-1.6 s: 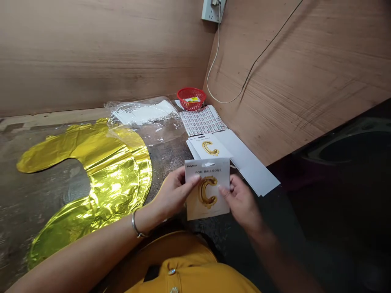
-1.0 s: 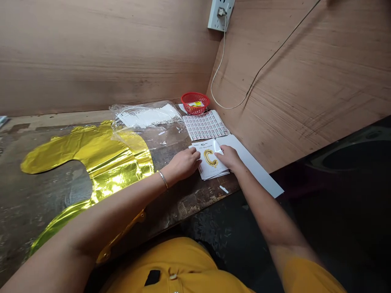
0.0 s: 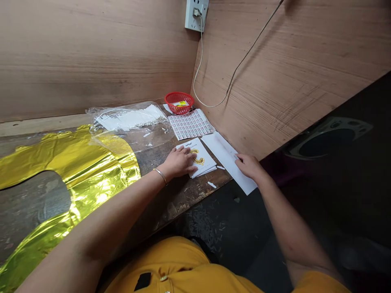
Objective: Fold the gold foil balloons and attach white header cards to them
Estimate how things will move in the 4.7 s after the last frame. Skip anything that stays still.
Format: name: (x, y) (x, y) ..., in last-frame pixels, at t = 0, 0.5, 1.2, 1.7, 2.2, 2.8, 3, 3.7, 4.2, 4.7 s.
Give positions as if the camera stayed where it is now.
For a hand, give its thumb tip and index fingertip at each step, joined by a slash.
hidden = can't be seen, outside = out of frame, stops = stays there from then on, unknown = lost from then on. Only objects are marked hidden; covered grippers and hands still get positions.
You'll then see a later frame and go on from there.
white header card with gold C: (229, 161) (219, 173) (201, 203) (205, 240) (200, 232) (201, 225) (201, 227) (204, 230) (201, 213) (201, 190)
left hand: (195, 168)/(195, 158) (215, 180)/(214, 176) (191, 191)/(193, 183) (185, 197)/(188, 202) (192, 191)/(184, 201) (196, 207)/(197, 207) (196, 208)/(195, 213) (199, 213)/(196, 215) (194, 196)/(195, 195) (182, 163)/(186, 164)
right hand: (237, 161)/(232, 157) (211, 198)/(216, 172) (213, 183)/(208, 184) (216, 179)/(207, 174) (206, 191)/(205, 197) (210, 198)/(206, 200) (213, 202)/(209, 203) (212, 209)/(211, 206) (228, 199)/(225, 195) unknown

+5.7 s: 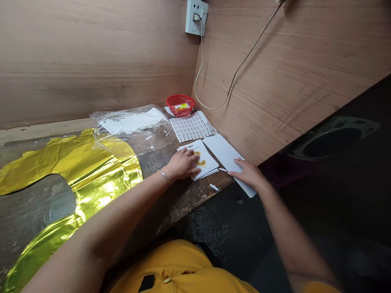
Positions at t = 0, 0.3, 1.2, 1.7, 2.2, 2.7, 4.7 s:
white header card with gold C: (229, 160) (231, 162) hidden (219, 227) (205, 267) (211, 248) (198, 228)
left hand: (199, 170)/(198, 159) (199, 170)/(198, 159) (238, 171)/(233, 167) (204, 192)/(202, 193) (188, 200)/(186, 200) (194, 197)/(196, 191) (195, 209)/(197, 206)
right hand: (231, 171)/(234, 160) (231, 170)/(233, 161) (235, 197)/(228, 185) (221, 186)/(221, 194) (219, 201)/(215, 203) (210, 194)/(210, 197) unknown

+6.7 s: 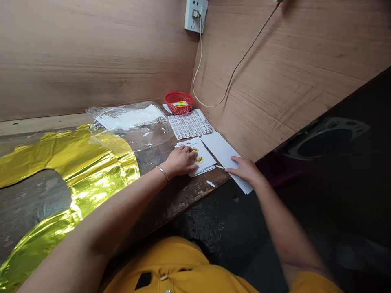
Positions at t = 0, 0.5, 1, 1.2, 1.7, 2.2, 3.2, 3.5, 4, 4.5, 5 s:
white header card with gold C: (226, 158) (225, 158) (229, 161) (230, 161) (253, 148) (218, 194) (198, 231) (189, 239) (193, 235) (199, 238) (202, 234)
left hand: (197, 166)/(196, 156) (197, 166)/(196, 156) (197, 166)/(196, 156) (197, 166)/(196, 156) (200, 166)/(200, 155) (199, 173)/(197, 175) (181, 193)/(188, 187) (186, 191)/(180, 197) (193, 205)/(186, 210) (198, 211)/(189, 220) (200, 211)/(193, 217)
right hand: (227, 169)/(230, 157) (229, 165)/(227, 160) (237, 172)/(248, 169) (239, 173)/(247, 173) (269, 164)/(268, 168) (224, 185)/(219, 177) (202, 188)/(204, 190) (201, 192)/(203, 197) (204, 199)/(199, 203) (210, 205)/(209, 209) (212, 210)/(218, 218)

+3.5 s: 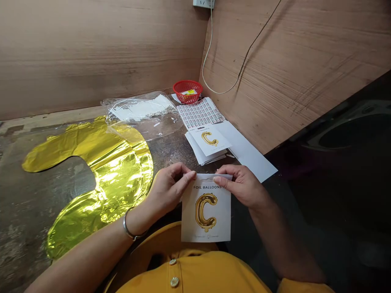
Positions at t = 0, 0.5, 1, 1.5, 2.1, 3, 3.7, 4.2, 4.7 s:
white header card with gold C: (206, 208) (205, 210) (207, 215) (210, 214) (210, 203) (209, 211) (205, 202) (214, 134) (207, 144)
left hand: (197, 176)/(192, 181) (205, 189)/(198, 194) (209, 195)/(201, 202) (211, 195)/(204, 200) (205, 181)/(203, 184) (205, 188)/(203, 193) (201, 185)/(199, 190) (196, 130)/(197, 121) (207, 155)/(208, 143)
right hand: (213, 177)/(214, 183) (215, 184)/(211, 187) (222, 190)/(220, 193) (224, 194)/(229, 202) (230, 175)/(214, 169) (221, 194)/(223, 195) unknown

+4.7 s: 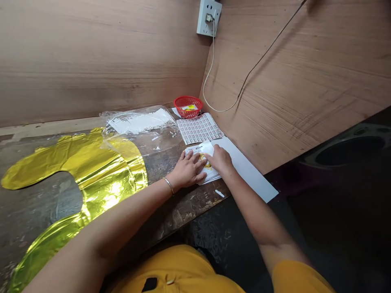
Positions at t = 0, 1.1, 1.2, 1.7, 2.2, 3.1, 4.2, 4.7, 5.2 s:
white header card with gold C: (248, 168) (232, 151) (216, 169) (210, 209) (212, 258) (200, 246) (207, 258) (200, 238) (205, 163)
left hand: (205, 174)/(206, 161) (239, 188)/(230, 167) (232, 194)/(228, 183) (199, 201)/(200, 198) (190, 210)/(190, 216) (197, 218)/(193, 222) (201, 229)/(194, 236) (195, 214)/(199, 211) (199, 162)/(202, 153)
right hand: (207, 154)/(212, 149) (243, 191)/(241, 168) (228, 208)/(229, 181) (223, 196)/(220, 203) (227, 198)/(219, 193) (214, 208)/(209, 201) (216, 221)/(216, 227) (226, 225)/(222, 221) (209, 147)/(209, 148)

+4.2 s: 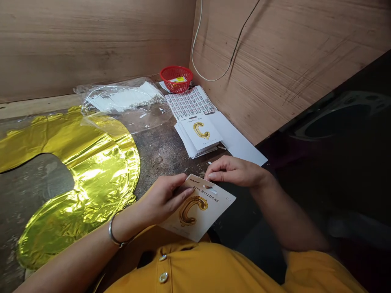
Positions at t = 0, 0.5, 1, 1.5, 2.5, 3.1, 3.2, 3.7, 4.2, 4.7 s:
white header card with gold C: (197, 208) (187, 192) (194, 130) stops
white header card with gold C: (236, 140) (236, 140) (236, 140) (236, 140) (214, 125) (197, 173) (191, 176) (196, 212) (190, 208) (187, 205)
left hand: (193, 191)/(187, 198) (187, 178)/(191, 177) (191, 135)/(194, 126) (196, 146)/(196, 137) (224, 152)/(222, 141) (187, 165)/(190, 169) (180, 166)/(184, 163) (180, 178)/(178, 180) (178, 169)/(173, 181) (183, 180)/(179, 189)
right hand: (207, 182)/(207, 188) (217, 187)/(213, 185) (201, 121)/(201, 122) (224, 142)/(228, 130) (224, 163)/(223, 140) (211, 163)/(204, 164) (206, 168)/(199, 163) (206, 161)/(197, 159) (197, 171)/(197, 176) (198, 177)/(193, 179)

